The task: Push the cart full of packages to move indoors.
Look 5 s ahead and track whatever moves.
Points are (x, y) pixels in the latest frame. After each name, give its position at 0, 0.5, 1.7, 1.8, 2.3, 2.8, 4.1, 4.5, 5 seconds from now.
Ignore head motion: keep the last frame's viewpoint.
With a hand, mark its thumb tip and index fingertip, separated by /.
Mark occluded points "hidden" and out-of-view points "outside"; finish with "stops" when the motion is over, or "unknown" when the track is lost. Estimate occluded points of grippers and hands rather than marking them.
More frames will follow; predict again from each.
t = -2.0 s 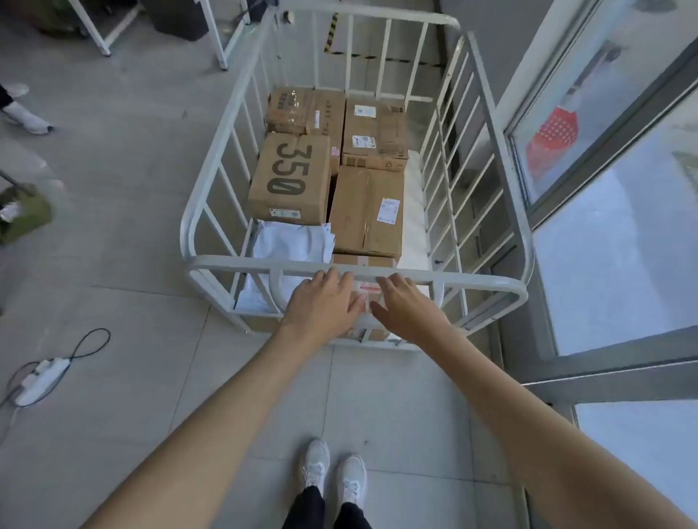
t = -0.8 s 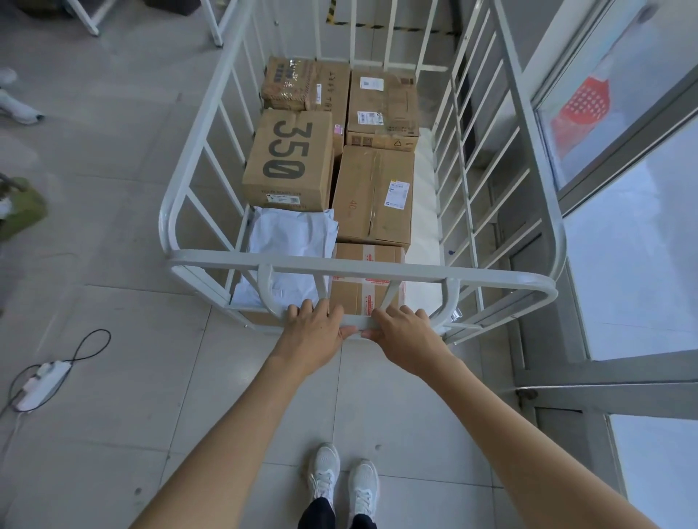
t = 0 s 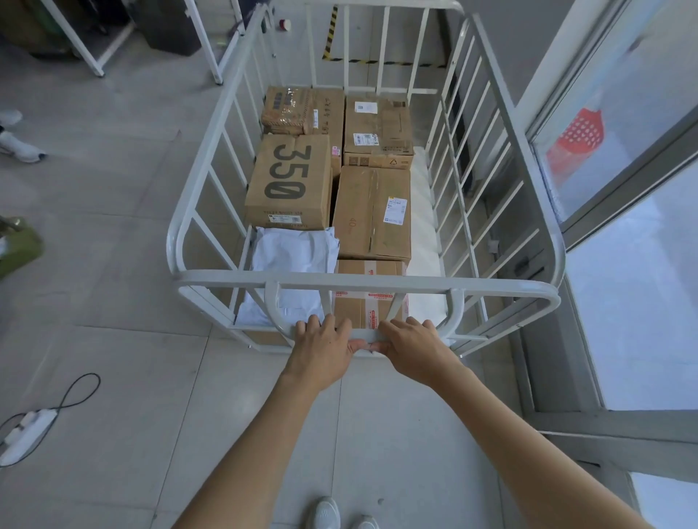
white metal cage cart with packages: (358, 196) (360, 159) (353, 46) (352, 42) (338, 20) (332, 2) outside outside outside
left hand: (362, 337)/(339, 329) (365, 281)/(343, 281) (356, 148)/(344, 154) (354, 139)/(342, 146) (337, 108)/(323, 119) (334, 80)/(317, 96) (335, 19)/(318, 35) (335, 1)/(321, 19) outside/(324, 4)
right hand: (371, 343)/(382, 332) (374, 288)/(385, 283) (361, 144)/(376, 158) (359, 136)/(375, 151) (353, 104)/(377, 124) (353, 89)/(357, 91) (352, 36)/(346, 32) (347, 10)/(353, 21) outside

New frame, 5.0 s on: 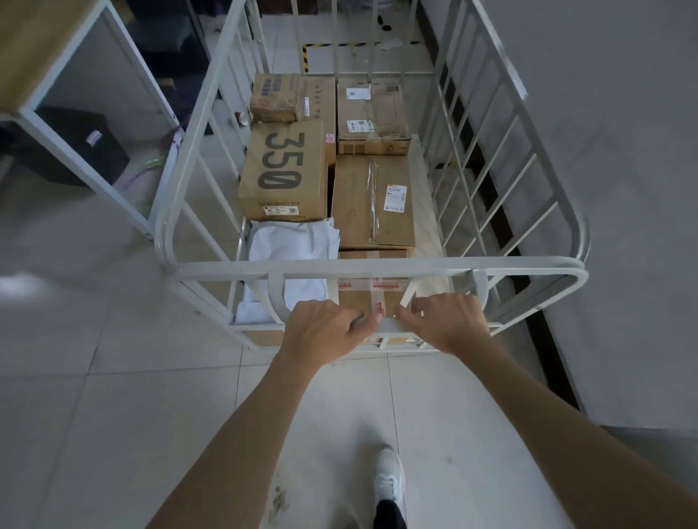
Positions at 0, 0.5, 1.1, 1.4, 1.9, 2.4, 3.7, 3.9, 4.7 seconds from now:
white metal cage cart with packages: (365, 183) (363, 113) (336, 71) (311, 59) (296, 37) (307, 8) outside outside outside
left hand: (377, 312)/(342, 326) (368, 234)/(335, 256) (334, 181)/(305, 206) (312, 170)/(288, 193) (300, 141)/(279, 163) (315, 111)/(295, 133) (369, 43)/(351, 67) (379, 35)/(361, 60) (411, 34)/(391, 44)
right hand: (399, 309)/(404, 299) (395, 250)/(393, 229) (356, 203)/(352, 187) (336, 183)/(344, 166) (315, 145)/(337, 165) (323, 94)/(352, 140) (380, 56)/(399, 65) (388, 39)/(407, 55) (421, 25)/(436, 39)

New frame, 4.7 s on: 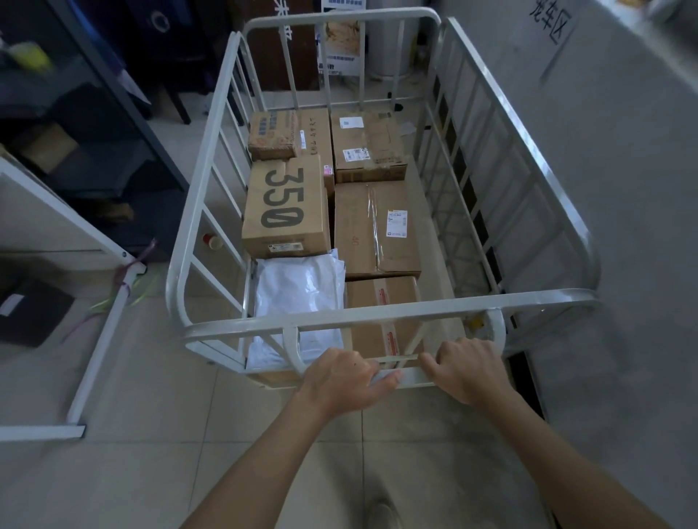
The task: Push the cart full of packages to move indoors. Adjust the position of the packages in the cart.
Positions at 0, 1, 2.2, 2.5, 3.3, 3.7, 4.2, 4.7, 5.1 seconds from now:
white metal cage cart with packages: (369, 213) (365, 198) (354, 150) (347, 148) (351, 149) (349, 143) stops
left hand: (399, 370)/(361, 384) (382, 324)/(343, 336) (348, 209)/(317, 220) (331, 196)/(301, 209) (332, 199)/(309, 212) (300, 174)/(294, 180) (175, 126)/(178, 130) (115, 42)/(118, 45) (119, 13)/(129, 23)
right hand: (419, 348)/(447, 372) (403, 308)/(426, 325) (370, 195)/(381, 211) (352, 189)/(369, 208) (356, 196)/(375, 213) (333, 184)/(349, 193) (224, 126)/(241, 123) (161, 54)/(179, 57) (172, 43)/(190, 40)

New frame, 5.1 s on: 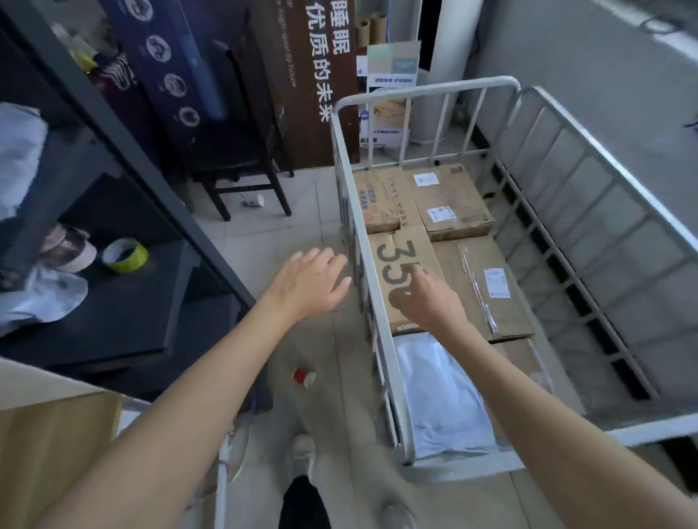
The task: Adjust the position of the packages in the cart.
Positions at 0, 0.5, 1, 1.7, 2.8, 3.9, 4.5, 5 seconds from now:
white metal cage cart with packages: (491, 270) (491, 270) (491, 270) (491, 270) (491, 270) (463, 264) (468, 258) (472, 257)
left hand: (347, 277)/(335, 268) (374, 215)/(370, 212) (428, 202)/(424, 199) (447, 193)/(450, 190) (379, 231)/(381, 230) (382, 238)/(362, 227) (391, 234)/(371, 221) (395, 235)/(374, 221)
right hand: (398, 289)/(407, 270) (419, 252)/(436, 244) (465, 245)/(479, 242) (480, 241)/(499, 240) (380, 241)/(398, 257) (370, 265)/(377, 271) (383, 261)/(390, 268) (386, 261)/(394, 269)

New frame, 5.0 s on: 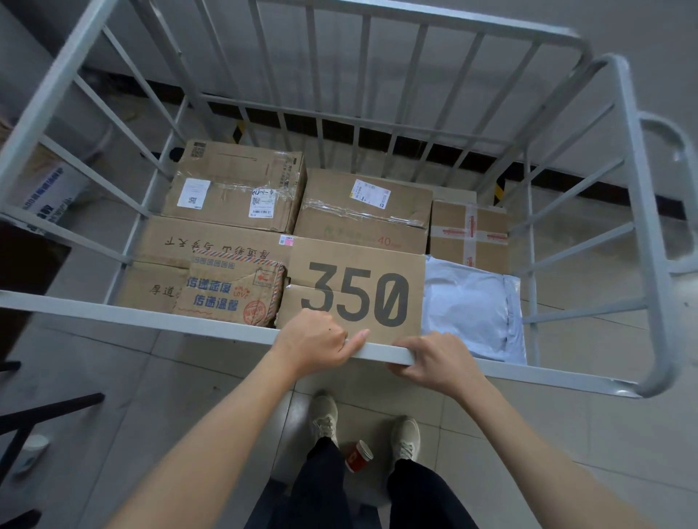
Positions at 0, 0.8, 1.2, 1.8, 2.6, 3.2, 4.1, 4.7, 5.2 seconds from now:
white metal cage cart with packages: (344, 216) (335, 219) (335, 219) (335, 219) (335, 219) (335, 219) (335, 219) (335, 219) (325, 219)
left hand: (362, 331)/(317, 348) (307, 272)/(293, 268) (230, 215)/(221, 211) (104, 146)/(93, 142) outside outside (12, 48)/(59, 56) (24, 75)/(61, 80) (54, 95)/(68, 92)
right hand: (393, 362)/(398, 351) (337, 305)/(356, 274) (278, 235)/(294, 208) (166, 153)/(182, 127) outside/(32, 105) outside/(14, 47) (30, 73)/(80, 83) (7, 108)/(44, 134) (27, 132)/outside

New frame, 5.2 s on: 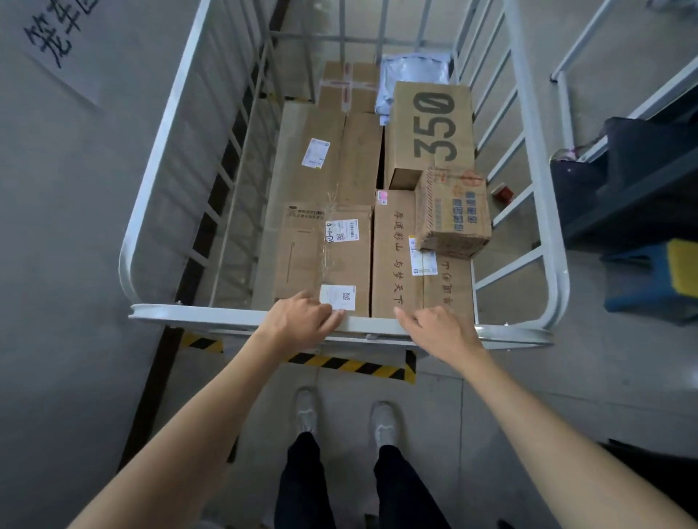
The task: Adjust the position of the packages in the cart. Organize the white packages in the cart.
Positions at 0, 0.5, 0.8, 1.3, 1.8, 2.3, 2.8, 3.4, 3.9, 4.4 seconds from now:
white metal cage cart with packages: (351, 180) (354, 185) (352, 185) (342, 185) (338, 187) (328, 192) (324, 191) (315, 184) stops
left hand: (340, 308)/(315, 323) (341, 312)/(311, 324) (333, 309)/(305, 322) (302, 307)/(276, 321) (293, 312)/(264, 327) (267, 323)/(242, 335) (255, 318)/(230, 332) (328, 248)/(319, 240) (584, 177)/(550, 167) (608, 79)/(568, 78)
right hand: (398, 308)/(428, 338) (399, 301)/(424, 337) (396, 304)/(420, 338) (363, 307)/(389, 340) (354, 312)/(378, 346) (330, 325)/(355, 360) (314, 321)/(338, 351) (371, 262)/(384, 250) (644, 218)/(646, 191) (683, 89)/(681, 55)

